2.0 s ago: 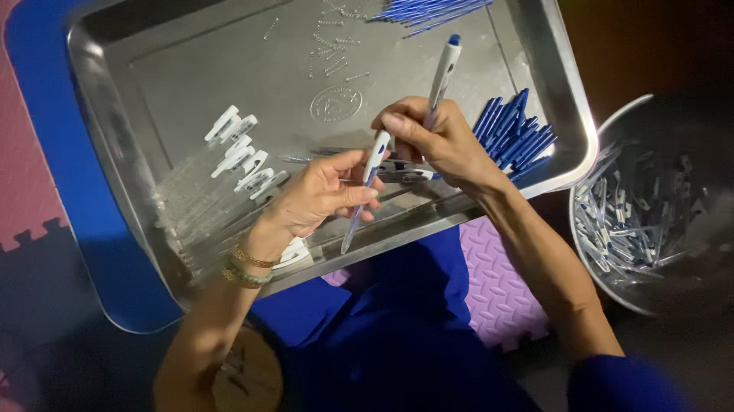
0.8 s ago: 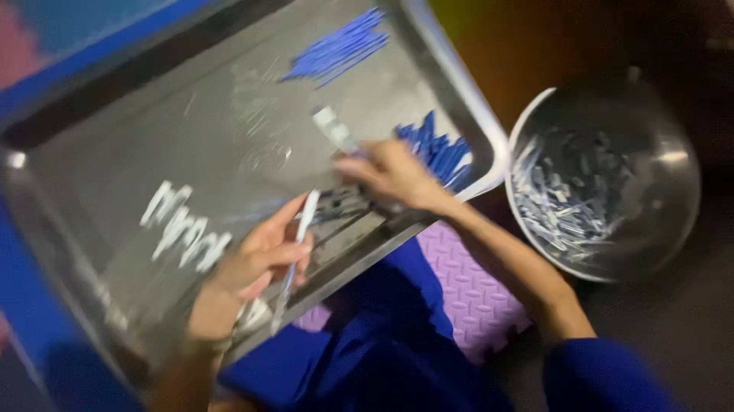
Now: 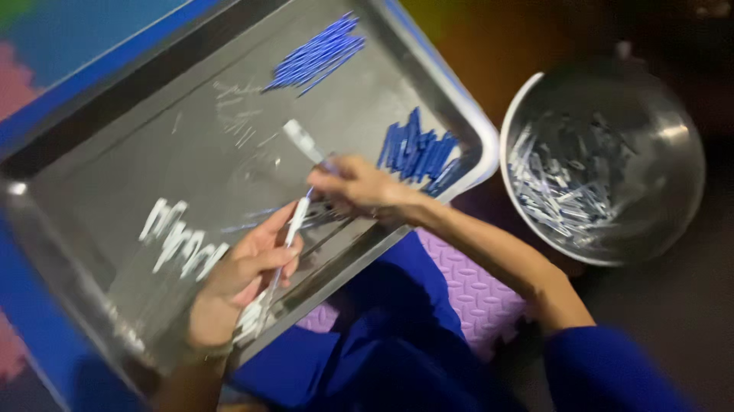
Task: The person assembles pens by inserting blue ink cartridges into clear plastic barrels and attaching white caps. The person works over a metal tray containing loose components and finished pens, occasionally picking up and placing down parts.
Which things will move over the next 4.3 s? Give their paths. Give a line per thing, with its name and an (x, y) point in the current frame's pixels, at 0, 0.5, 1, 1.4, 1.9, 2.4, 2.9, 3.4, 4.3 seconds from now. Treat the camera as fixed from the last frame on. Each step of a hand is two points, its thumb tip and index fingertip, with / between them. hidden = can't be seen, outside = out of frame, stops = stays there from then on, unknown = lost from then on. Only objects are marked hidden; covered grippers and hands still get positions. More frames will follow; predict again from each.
clear pen with white clip and blue button: (319, 157) (381, 43) (355, 55) (324, 79) (304, 125) (311, 99) (273, 136) (401, 119) (338, 157)
clear pen barrel with white clip: (283, 254) (270, 256) (262, 247) (268, 243) (266, 171) (233, 183) (252, 173) (122, 268) (102, 298)
thin blue ink refill: (309, 192) (330, 97) (327, 89) hidden hidden hidden (337, 86) stops
left hand: (294, 251)/(305, 203) (280, 258)/(295, 199) (273, 229)/(284, 191) (280, 226)/(278, 182) (281, 168)/(279, 145) (255, 175)/(251, 172) (278, 164)/(272, 162) (136, 256)/(118, 241) (292, 201)/(290, 191)
right hand: (310, 182)/(314, 193) (360, 46)/(365, 62) (365, 73)/(354, 67) (327, 93)/(324, 72) (312, 131)/(326, 127) (332, 107)/(331, 100) (277, 164)/(281, 162) (404, 131)/(418, 130) (347, 163)/(346, 155)

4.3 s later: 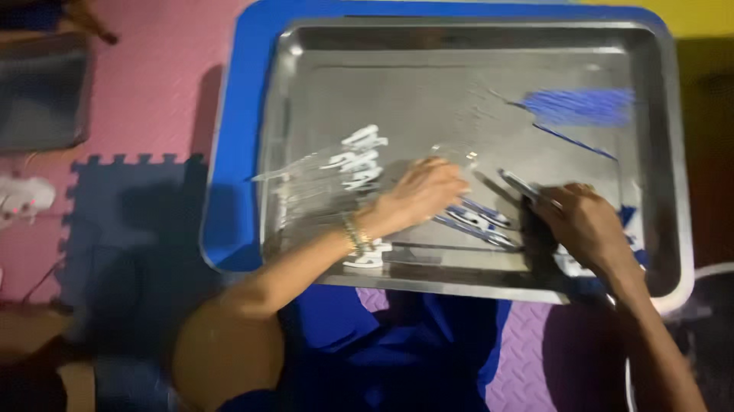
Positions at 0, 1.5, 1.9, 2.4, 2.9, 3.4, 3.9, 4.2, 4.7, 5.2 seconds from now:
clear pen with white clip and blue button: (533, 195) (563, 166) (563, 165) (553, 168) (555, 163) (557, 166) (557, 171) (544, 195) (498, 242) (557, 172)
clear pen barrel with white clip: (468, 206) (453, 147) (453, 157) (454, 166) (457, 163) (458, 168) (458, 171) (453, 174) stops
dark blue pen plunger: hidden (490, 94) (495, 109) (485, 111) (480, 106) (480, 113) (479, 115) (476, 116) (477, 126) (484, 126)
left hand: (464, 197)/(468, 189) (447, 153)/(459, 145) (449, 153)/(466, 150) (454, 164)/(469, 154) (455, 166)/(472, 159) (456, 174)/(475, 157) (461, 177)/(474, 156) (457, 177)/(469, 162) (450, 182)/(463, 168) (453, 180)/(469, 166)
right hand: (539, 205)/(540, 198) (493, 151)/(510, 150) (501, 146)/(512, 147) (488, 151)/(496, 153) (503, 148)/(506, 152) (492, 149)/(498, 154) (485, 155)/(492, 158) (474, 164)/(488, 167) (458, 190)/(462, 184) (490, 159)/(497, 164)

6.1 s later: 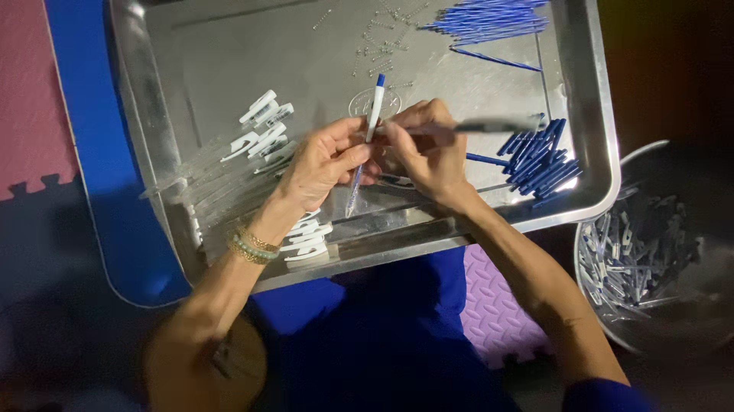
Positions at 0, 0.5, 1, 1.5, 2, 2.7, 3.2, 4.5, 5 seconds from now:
clear pen with white clip and blue button: (464, 127) (493, 135) (479, 37) (542, 16) (439, 86) (560, 106) (575, 136) (504, 83) (507, 59)
clear pen barrel with white clip: (366, 145) (367, 145) (373, 189) (361, 180) (391, 142) (323, 129) (257, 167) hidden (226, 162)
dark blue pen plunger: (381, 80) (391, 77) (418, 103) (493, 68) (485, 49) (485, 49) (485, 49) (485, 49) hidden
thin blue ink refill: hidden hidden hidden hidden hidden (480, 142) (517, 163) hidden (487, 84)
left hand: (374, 150)/(379, 123) (376, 149)/(384, 127) (384, 196)/(401, 132) (377, 179)/(386, 121) (399, 142)/(400, 143) (324, 132)/(334, 131) (277, 175)/(282, 152) (313, 143)/(322, 120) (464, 75)/(471, 69)
right hand: (384, 126)/(396, 125) (441, 98)/(413, 93) (443, 50)/(435, 82) (527, 25)/(513, 38) (418, 102)/(389, 122) (521, 138)/(514, 139) (565, 152)/(565, 156) (510, 90)/(514, 97) (509, 75)/(519, 72)

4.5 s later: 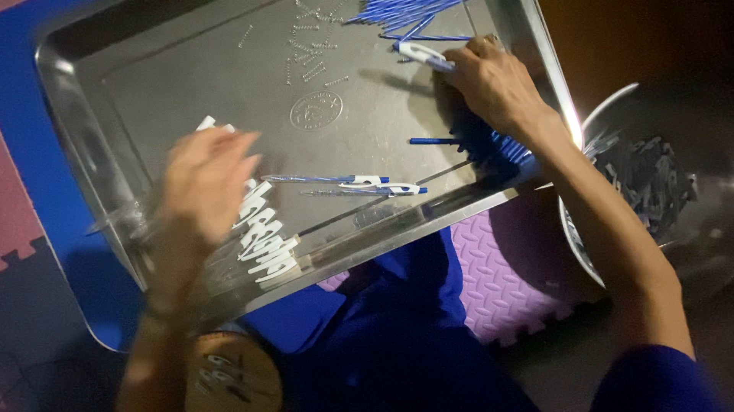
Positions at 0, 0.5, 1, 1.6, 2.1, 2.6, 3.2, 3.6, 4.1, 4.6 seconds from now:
clear pen with white clip and blue button: (438, 62) (438, 37) (426, 41) (392, 52) (367, 50) (357, 0) (397, 87) (432, 55) (414, 84) (419, 105)
clear pen barrel with white clip: (328, 180) (328, 180) (328, 180) (328, 180) (328, 180) (328, 180) (331, 180) (322, 179) (310, 138) (300, 150)
dark blue pen plunger: (383, 180) (383, 180) (383, 180) (383, 180) (383, 180) (383, 180) (385, 180) (381, 180) (343, 70) (315, 77)
left hand: (252, 162)/(254, 137) (398, 62)/(404, 54) (375, 85)/(372, 75) (319, 109)/(310, 79) (342, 86)/(297, 2) (349, 50)/(337, 15) (346, 174)/(342, 166) (341, 183)/(338, 173) (329, 150)/(327, 114) (321, 156)/(330, 130)
right hand: (445, 68)/(452, 74) (444, 52)/(453, 47) (439, 57)/(442, 36) (397, 69)/(411, 63) (367, 79)/(375, 52) (359, 24)/(382, 30) (401, 115)/(410, 108) (421, 72)/(406, 107) (400, 86)/(373, 100) (349, 124)/(365, 116)

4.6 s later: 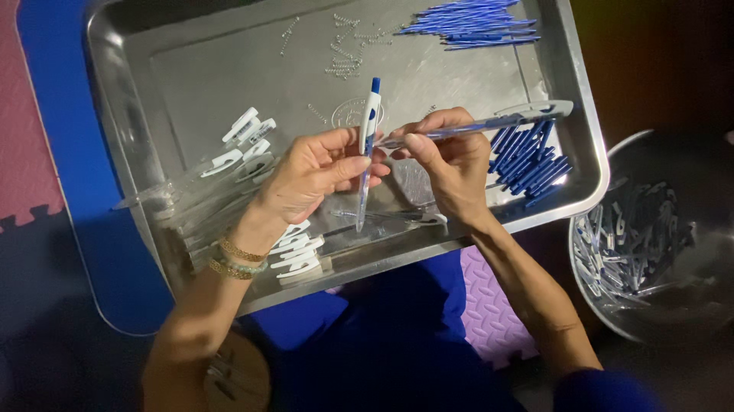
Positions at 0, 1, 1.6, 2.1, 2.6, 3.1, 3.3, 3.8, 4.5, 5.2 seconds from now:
clear pen with white clip and blue button: (476, 126) (475, 137) (468, 167) (470, 85) (477, 70) (574, 83) (576, 82) (530, 49) (539, 42) (453, 70)
clear pen barrel with white clip: (367, 154) (373, 161) (372, 162) (381, 194) (383, 216) (371, 211) (370, 206) (350, 173) (377, 107) (328, 48)
dark blue pen plunger: (375, 85) (375, 93) (372, 93) (398, 116) (427, 140) hidden hidden hidden hidden hidden
thin blue ink refill: hidden hidden hidden hidden hidden (434, 141) (438, 134) (464, 98) (476, 75) (496, 58)
left hand: (371, 161)/(380, 137) (382, 166)/(385, 149) (383, 168)/(384, 146) (384, 201)/(403, 144) (389, 223)/(410, 154) (383, 216)/(408, 156) (385, 206)/(408, 150) (369, 174)/(388, 129) (391, 111)/(395, 95) (351, 55)/(356, 57)
right hand: (404, 134)/(419, 128) (397, 141)/(410, 136) (382, 149)/(384, 156) (414, 127)/(400, 132) (443, 103)/(444, 127) (562, 112)/(554, 136) (572, 122)/(550, 114) (503, 57)/(486, 76) (513, 44)/(499, 50) (561, 28)/(538, 39)

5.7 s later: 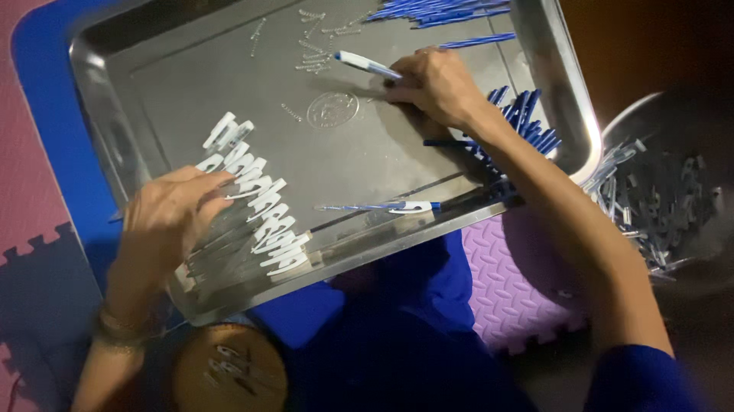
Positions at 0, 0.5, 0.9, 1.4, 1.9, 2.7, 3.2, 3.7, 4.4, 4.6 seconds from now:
clear pen with white clip and blue button: (382, 71) (274, 110) (427, 14) (469, 104) (449, 126) (442, 152) (488, 132) (421, 95) (540, 43) (508, 58)
clear pen barrel with white clip: (195, 200) (202, 207) (208, 212) stops
clear pen barrel with white clip: (378, 207) (378, 207) (369, 191) (365, 148) (355, 152) (353, 155) (358, 162) (362, 192) (356, 208) (354, 209)
dark blue pen plunger: (436, 206) (420, 169) (406, 135) (385, 85) (358, 92) (357, 96) (377, 105) (418, 97) (476, 87) hidden
left hand: (235, 202)/(227, 173) (310, 221)/(308, 214) (363, 191)/(362, 185) (364, 169)/(369, 157) (366, 166)/(369, 150) (370, 171)/(362, 154) (368, 178)/(372, 152) (370, 201)/(378, 149) (369, 216)/(386, 150) (367, 217)/(387, 151)
right hand: (383, 91)/(392, 79) (290, 118)/(284, 106) (409, 22)/(393, 53) (408, 119)/(423, 112) (379, 137)/(399, 126) (367, 150)/(377, 144) (429, 112)/(408, 131) (384, 123)/(378, 133) (503, 48)/(496, 64) (495, 88)/(502, 109)

